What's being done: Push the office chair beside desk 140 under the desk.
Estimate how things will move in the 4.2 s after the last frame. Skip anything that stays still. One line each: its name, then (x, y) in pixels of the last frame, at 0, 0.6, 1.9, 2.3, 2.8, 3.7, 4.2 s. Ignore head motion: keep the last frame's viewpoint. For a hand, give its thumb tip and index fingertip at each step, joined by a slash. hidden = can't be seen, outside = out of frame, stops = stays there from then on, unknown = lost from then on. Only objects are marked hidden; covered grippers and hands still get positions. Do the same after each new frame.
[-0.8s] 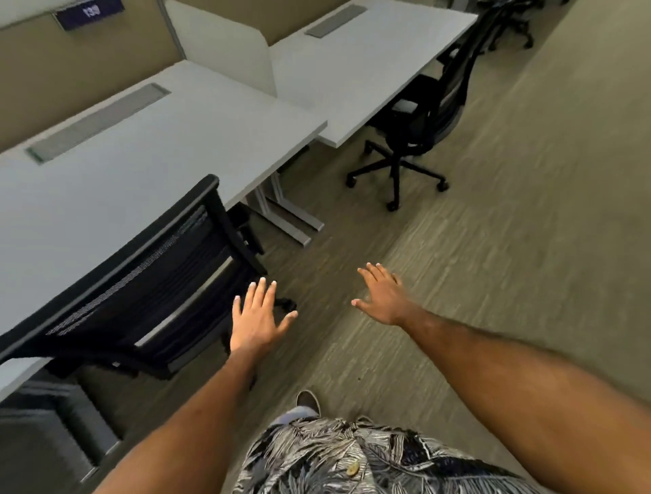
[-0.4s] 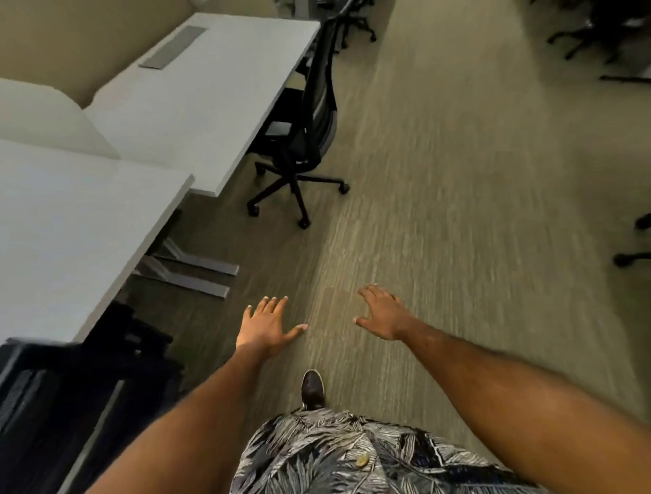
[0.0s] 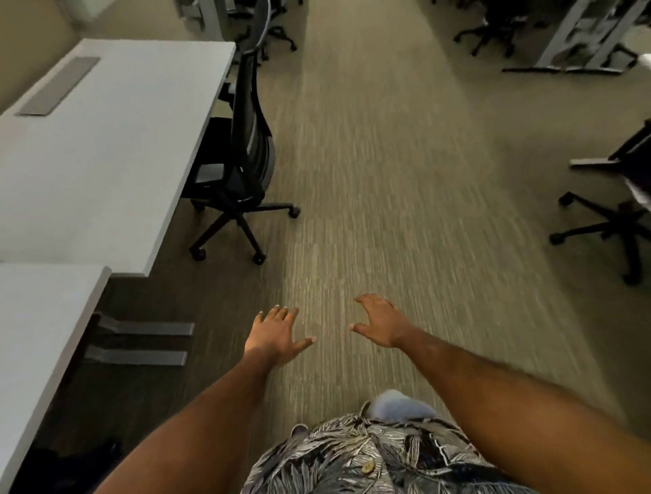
black mesh-back office chair: (244, 153) (244, 153) (244, 153) (238, 148) (231, 147) (215, 149) (212, 149)
left hand: (313, 334)/(294, 304) (339, 189)/(319, 177) (258, 38)/(230, 66) (262, 24)/(243, 52) (256, 22)/(242, 49) (231, 24)/(214, 56) (227, 26)/(209, 55)
right hand: (351, 323)/(359, 295) (372, 192)/(374, 176) (272, 14)/(271, 10) (253, 14)/(249, 22) (241, 16)/(242, 28) (221, 18)/(218, 25) (219, 15)/(215, 19)

